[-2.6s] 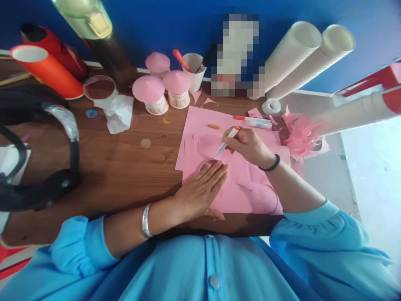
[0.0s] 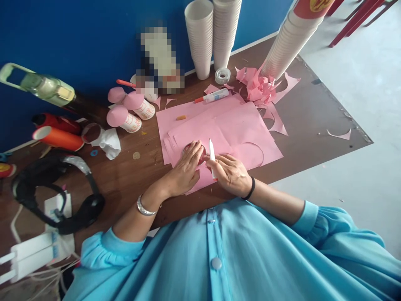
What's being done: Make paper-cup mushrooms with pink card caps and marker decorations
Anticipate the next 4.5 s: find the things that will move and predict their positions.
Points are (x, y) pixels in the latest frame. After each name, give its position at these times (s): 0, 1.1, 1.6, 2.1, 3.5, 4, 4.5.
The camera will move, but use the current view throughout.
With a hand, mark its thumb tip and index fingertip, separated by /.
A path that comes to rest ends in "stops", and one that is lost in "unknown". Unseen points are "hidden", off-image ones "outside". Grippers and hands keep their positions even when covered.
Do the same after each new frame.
white marker: (212, 156) (209, 178) (178, 180) (179, 166) (202, 183) (211, 181) (245, 145)
right hand: (211, 166)/(203, 163) (212, 188)/(198, 184) (176, 188)/(175, 180) (174, 178)/(178, 174) (201, 186)/(200, 186) (211, 183)/(207, 181) (245, 163)/(236, 155)

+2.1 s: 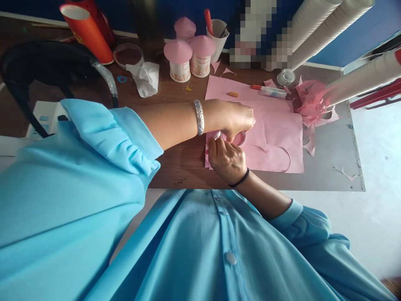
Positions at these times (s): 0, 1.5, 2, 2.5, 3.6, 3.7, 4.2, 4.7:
white marker: (217, 136) (240, 161) (256, 161) (328, 138) (317, 107) (300, 104) (180, 103) (168, 96)
thin tape ring: (234, 137) (234, 137) (234, 137) (234, 137) (234, 137) (234, 137) (235, 124) (170, 99)
right hand: (207, 145)/(209, 144) (236, 163)/(233, 163) (251, 164)/(248, 161) (303, 156)/(317, 143) (298, 132)/(312, 112) (282, 130)/(296, 111) (239, 131)/(239, 138) (178, 107)/(175, 111)

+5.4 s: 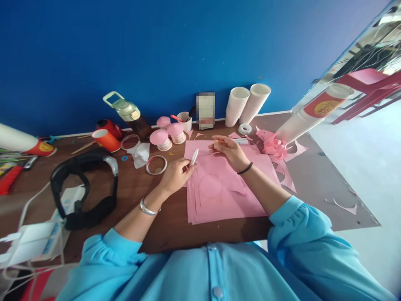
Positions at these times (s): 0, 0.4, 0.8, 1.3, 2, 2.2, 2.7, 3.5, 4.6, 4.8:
white marker: (193, 159) (209, 159) (209, 161) (210, 160) (212, 142) (207, 142) stops
orange marker cap: (212, 146) (223, 149) (222, 151) (219, 159) (219, 143) stops
pink card sheet with cutouts: (233, 174) (233, 174) (233, 174) (233, 174) (233, 174) (233, 174) (233, 174) (233, 174) (248, 182) (249, 181)
left hand: (197, 165)/(191, 172) (210, 165)/(205, 169) (209, 166)/(205, 169) (206, 163)/(207, 162) (202, 149)/(207, 140) (194, 164)/(197, 157) (198, 185)/(199, 182) (198, 184)/(199, 178) (210, 218)/(215, 214) (204, 206)/(204, 201)
right hand: (211, 144)/(210, 141) (226, 145)/(225, 148) (223, 148)/(222, 151) (214, 158)/(215, 155) (225, 158)/(222, 157) (232, 166)/(228, 163) (245, 201)/(238, 199) (242, 195)/(238, 198) (238, 207)/(236, 210) (242, 205)/(241, 210)

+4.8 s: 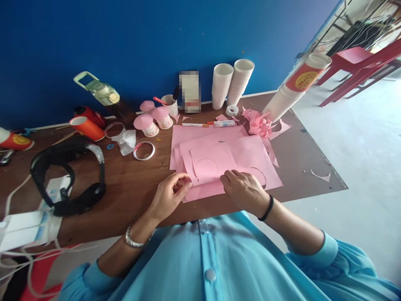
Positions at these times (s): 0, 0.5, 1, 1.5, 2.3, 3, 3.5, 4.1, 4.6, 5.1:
pink card sheet with cutouts: (232, 156) (231, 158) (228, 157) (229, 157) (222, 161) (196, 151) (200, 152) (211, 153) (214, 145) (217, 147)
black-handled scissors: hidden hidden hidden hidden (230, 143) (244, 147) (255, 131) (216, 169) (196, 175) (198, 177)
left hand: (191, 183)/(191, 180) (195, 187)/(194, 189) (197, 184)/(193, 188) (195, 180)/(194, 172) (199, 153)/(199, 149) (162, 145)/(158, 144) (171, 150)/(171, 149) (193, 161)/(194, 160) (193, 158)/(192, 165) (191, 154)/(194, 158)
right hand: (228, 181)/(227, 186) (223, 184)/(220, 185) (220, 183)/(219, 185) (214, 182)/(213, 182) (233, 146)/(233, 144) (246, 143)/(244, 143) (252, 135)/(253, 132) (213, 168)/(217, 170) (206, 170)/(197, 176) (206, 192)/(194, 183)

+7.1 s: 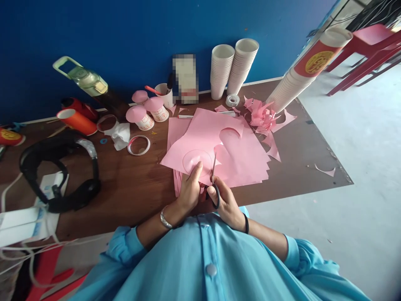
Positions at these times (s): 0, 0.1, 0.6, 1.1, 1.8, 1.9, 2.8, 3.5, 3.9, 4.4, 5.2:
pink card sheet with cutouts: hidden (206, 138) (206, 138) (205, 138) (204, 138) (204, 138) (203, 137) (202, 137) (201, 136) stops

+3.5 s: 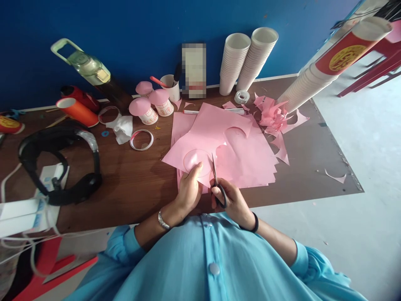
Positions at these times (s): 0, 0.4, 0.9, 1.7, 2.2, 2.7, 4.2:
pink card sheet with cutouts: (209, 135) (208, 134) (208, 133) (206, 132) (205, 132) (206, 132) (216, 145)
right hand: (211, 186)/(210, 190) (210, 186)/(208, 190) (210, 186)/(207, 190) (211, 185)/(208, 188) (211, 185)/(209, 190) (212, 182)/(211, 190) (215, 178)/(215, 190)

